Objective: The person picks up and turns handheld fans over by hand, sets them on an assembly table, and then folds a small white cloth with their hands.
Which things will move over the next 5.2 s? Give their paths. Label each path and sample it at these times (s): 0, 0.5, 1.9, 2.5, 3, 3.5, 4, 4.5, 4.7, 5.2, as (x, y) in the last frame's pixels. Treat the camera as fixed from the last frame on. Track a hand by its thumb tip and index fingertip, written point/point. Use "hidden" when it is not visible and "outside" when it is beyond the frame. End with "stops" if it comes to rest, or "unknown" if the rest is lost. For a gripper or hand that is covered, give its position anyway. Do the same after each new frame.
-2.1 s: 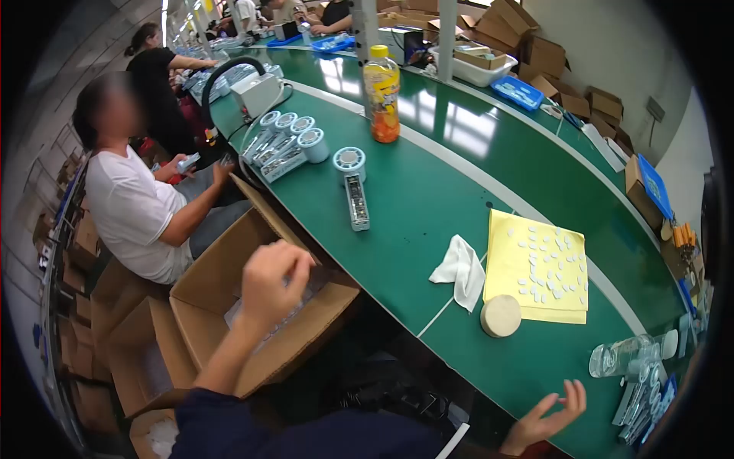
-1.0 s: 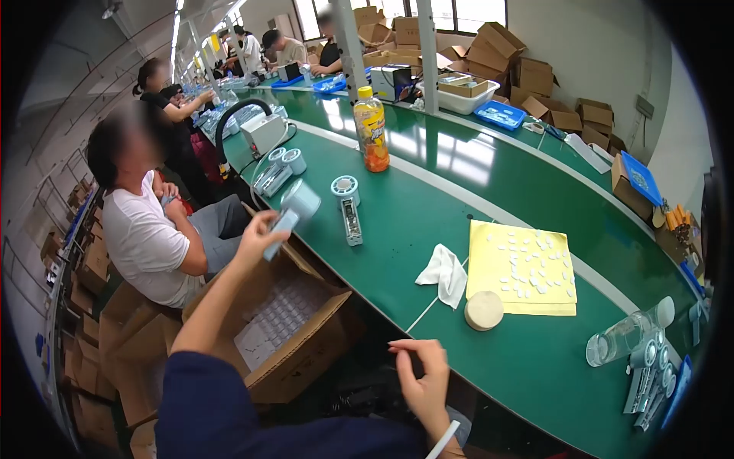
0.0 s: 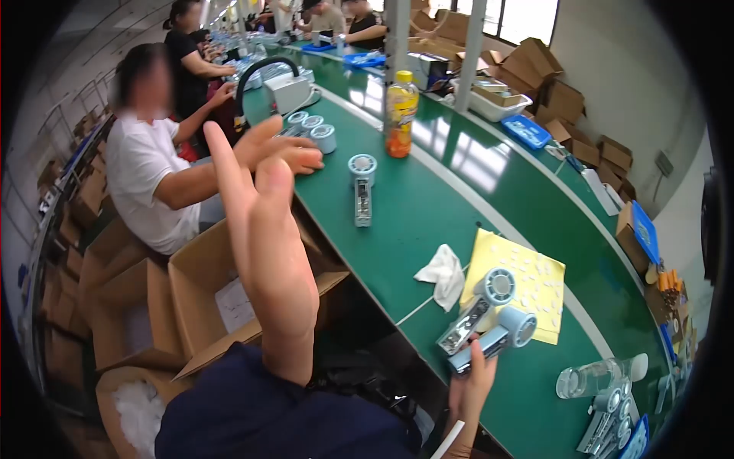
light blue handheld fan: (499, 336) (503, 337) (510, 347) (510, 348) (505, 388) (508, 383) (492, 404) (502, 367) (518, 379) (500, 368)
light blue handheld fan: (481, 306) (482, 305) (493, 321) (490, 323) (470, 333) (484, 365) (457, 339) (469, 329) (491, 360) (466, 345)
left hand: (272, 169)/(226, 126) (215, 169)/(197, 137) (474, 305)/(488, 329) (474, 311)/(486, 320) (453, 354)/(467, 336) (455, 374)/(449, 376) (448, 369)/(463, 352) (438, 342)/(453, 326) (463, 366)/(477, 330) (438, 354)/(455, 328)
right hand: (475, 345)/(484, 332) (481, 346)/(491, 328) (525, 354)/(495, 338) (524, 361)/(487, 345) (473, 374)/(498, 352) (486, 383)/(486, 402) (474, 371)/(489, 365) (455, 357)/(460, 351) (465, 370)/(481, 359) (421, 352)/(466, 345)

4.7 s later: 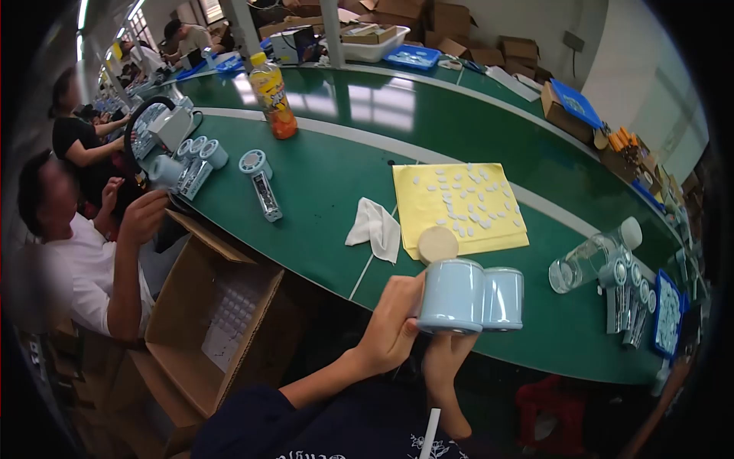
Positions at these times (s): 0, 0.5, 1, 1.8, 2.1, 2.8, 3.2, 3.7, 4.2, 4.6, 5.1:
light blue handheld fan: (499, 301) (473, 297) (481, 309) (626, 312) (610, 293) (606, 304) stops
light blue handheld fan: (451, 298) (424, 290) (424, 335) (601, 313) (590, 300) (589, 310) stops
light blue handheld fan: hidden (205, 174) (205, 174) (205, 174) (205, 174) (205, 174) (205, 174) (217, 166) (284, 232) (379, 279) (366, 302)
light blue handheld fan: hidden (196, 164) (196, 164) (196, 164) (196, 164) (196, 164) (196, 164) (202, 160) (249, 208) (435, 270) (420, 305)
left hand: (424, 318)/(424, 271) (396, 313)/(403, 278) (424, 346)/(430, 312) (476, 353)/(490, 352) (406, 376)/(431, 376) unknown
right hand: (438, 314)/(451, 296) (383, 317)/(427, 288) (408, 341)/(456, 302) (589, 336)/(622, 313) (584, 324)/(612, 296) (453, 361)/(452, 330) (360, 361)/(348, 340) (398, 339)/(388, 325) (346, 306)/(366, 251) (417, 284)/(428, 261) (436, 308)/(390, 287)

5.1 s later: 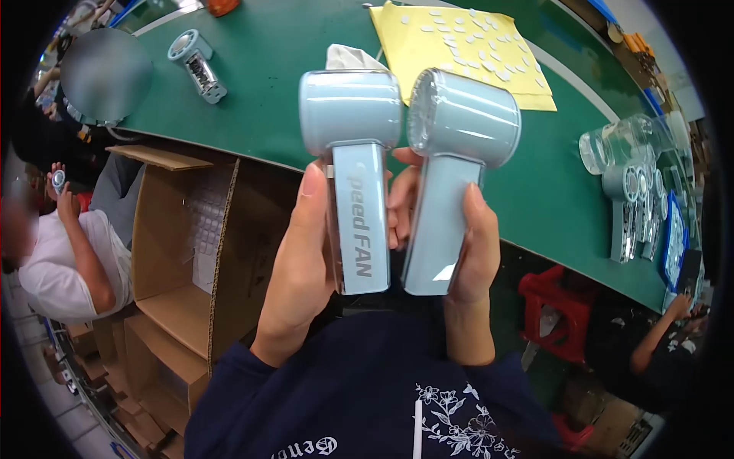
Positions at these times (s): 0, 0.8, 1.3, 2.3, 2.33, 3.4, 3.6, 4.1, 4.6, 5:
light blue handheld fan: (356, 178) (348, 153) (341, 229) (354, 156) (352, 157) (396, 241) (411, 242) (385, 150) (283, 190) (292, 236)
light blue handheld fan: (452, 174) (449, 182) (444, 236) (471, 188) (472, 188) (487, 246) (491, 249) (556, 123) (557, 216) (557, 216)
left hand: (293, 164)/(382, 169) (364, 188)/(346, 133) (358, 235)/(371, 270) (343, 179)/(370, 149) (348, 184)/(368, 150) (332, 230)/(333, 180) (370, 248)/(348, 184) (374, 188)/(339, 117) (334, 219)/(247, 149) (332, 231)/(288, 170)
right hand: (480, 178)/(393, 150) (407, 244)/(409, 189) (417, 250)/(429, 257) (418, 246)/(403, 212) (418, 242)/(403, 209) (366, 252)/(371, 211) (374, 249)/(371, 219) (532, 161)/(534, 139) outside (106, 280)/(33, 248)

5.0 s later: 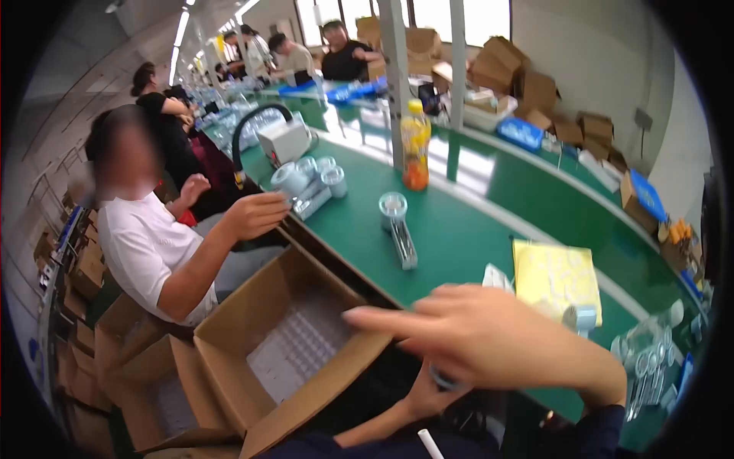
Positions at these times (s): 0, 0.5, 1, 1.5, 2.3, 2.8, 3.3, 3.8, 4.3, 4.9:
light blue handheld fan: (447, 376) (503, 335) (524, 326) (497, 354) (545, 334) (598, 356) (572, 350) (584, 378) (608, 385) hidden
light blue handheld fan: (579, 325) (587, 328) (579, 341) (564, 369) (602, 348) (646, 377) (625, 379) (618, 389) (626, 392) hidden
left hand: (468, 380)/(456, 340) (517, 358)/(505, 306) (544, 327)/(521, 280) (529, 376)/(477, 307) (567, 360)/(554, 289) (615, 350)/(608, 312) (589, 341)/(593, 328) (581, 408)/(600, 339) (600, 418)/(629, 343) (568, 413)/(587, 384)
right hand: (422, 360)/(364, 309) (548, 368)/(583, 329) (561, 354)/(583, 323) (526, 382)/(558, 341) (532, 372)/(578, 342) (619, 390)/(623, 375) (592, 386)/(599, 376) (562, 405)/(603, 388) (566, 396)/(613, 386) unknown

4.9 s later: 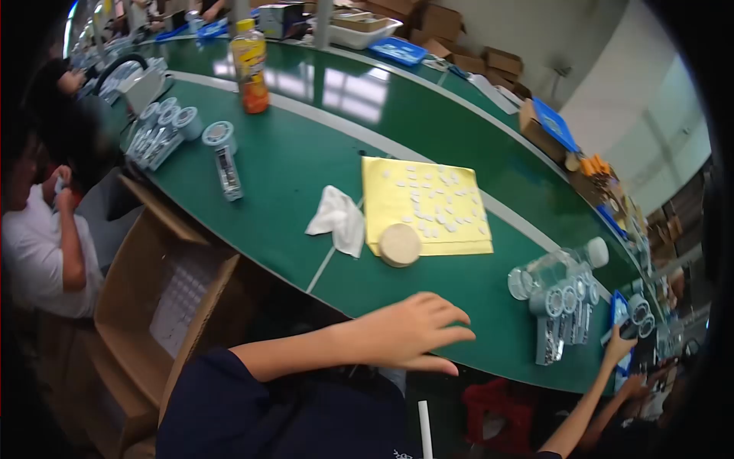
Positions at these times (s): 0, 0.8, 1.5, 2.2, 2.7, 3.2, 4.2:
light blue handheld fan: (634, 317) (592, 328) hidden hidden hidden hidden hidden
light blue handheld fan: (643, 328) (604, 327) hidden hidden hidden hidden hidden
light blue handheld fan: (174, 135) (175, 133) (190, 179) (362, 258) (351, 275) (360, 291) (331, 320)
light blue handheld fan: (161, 130) (162, 126) (163, 165) (436, 285) (417, 306) (418, 308) (386, 355)
left hand: (448, 373)/(472, 335) (168, 157)/(151, 138) (221, 238)/(172, 194) (362, 309)/(358, 253) (321, 308)/(343, 278) (322, 293)/(364, 303) (341, 296)/(328, 267)
right hand: (616, 327)/(637, 336) (624, 366)/(627, 357) (311, 317)/(326, 257) (453, 290)/(413, 278) (457, 311)/(385, 292) (453, 311)/(383, 302) (367, 315)/(385, 310)

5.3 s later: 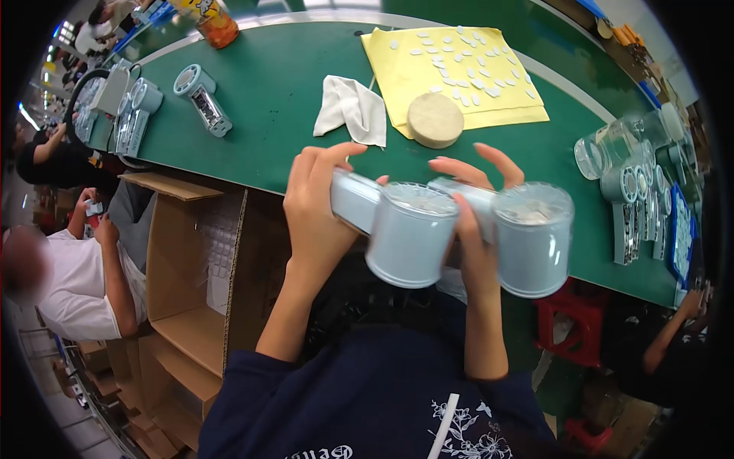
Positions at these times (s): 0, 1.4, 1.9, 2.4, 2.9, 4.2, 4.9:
light blue handheld fan: (396, 226) (308, 123) (419, 104) (430, 109) (492, 212) (667, 274) hidden
light blue handheld fan: (516, 229) (418, 155) (374, 99) (497, 138) (450, 131) (682, 256) hidden
pair of light blue handheld fans: hidden hidden hidden (105, 140) (105, 140) (127, 159) (357, 110)
left hand: (380, 183)/(355, 144) (353, 186)/(350, 162) (402, 169)/(374, 121) (413, 170)/(406, 156) (399, 239)/(424, 202) (144, 194)/(120, 167) (232, 122)/(192, 101)
right hand: (447, 197)/(469, 157) (379, 194)/(459, 135) (401, 169)/(432, 134) (441, 191)/(491, 159) (421, 212)/(431, 194) (651, 293)/(662, 281) (686, 289)/(685, 283)

